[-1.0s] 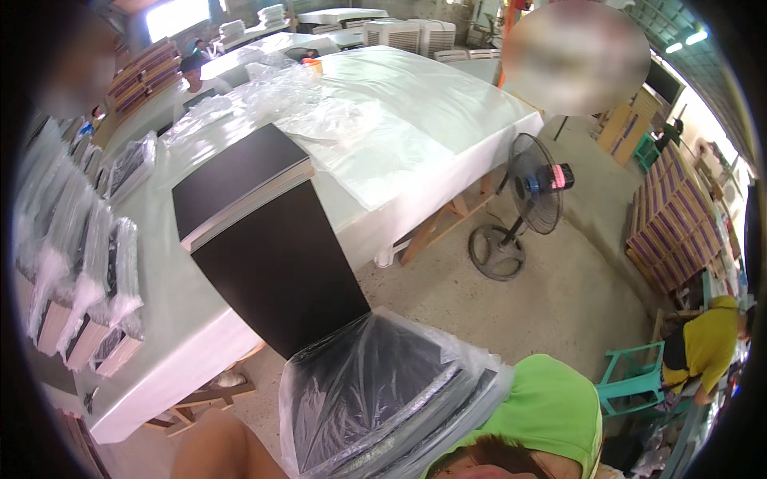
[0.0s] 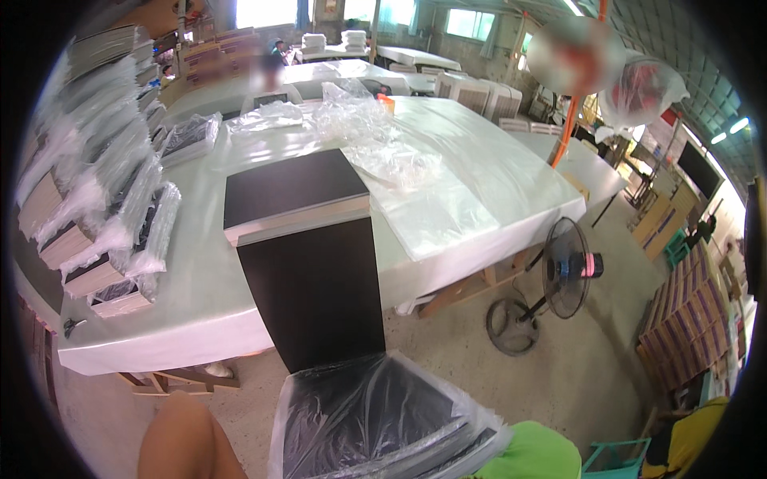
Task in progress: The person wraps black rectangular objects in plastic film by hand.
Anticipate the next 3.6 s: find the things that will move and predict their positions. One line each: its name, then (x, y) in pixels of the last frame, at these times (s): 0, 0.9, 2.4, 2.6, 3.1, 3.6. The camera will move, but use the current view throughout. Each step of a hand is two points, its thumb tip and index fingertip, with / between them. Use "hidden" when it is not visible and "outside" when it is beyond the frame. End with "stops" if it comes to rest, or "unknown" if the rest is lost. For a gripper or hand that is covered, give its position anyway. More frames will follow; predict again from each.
clear plastic bag: (425, 204) (425, 204) (415, 195) (396, 200) (342, 328) (326, 324)
left hand: (226, 398)/(210, 355) (142, 446)/(106, 372) (290, 340)/(287, 319) (307, 314)/(301, 284) (347, 381)/(348, 363) (287, 343)/(300, 339)
right hand: (416, 391)/(417, 392) (410, 217)/(415, 216) (420, 186)/(422, 182) (423, 184)/(421, 178) (406, 232)/(401, 244) (418, 224)/(406, 233)

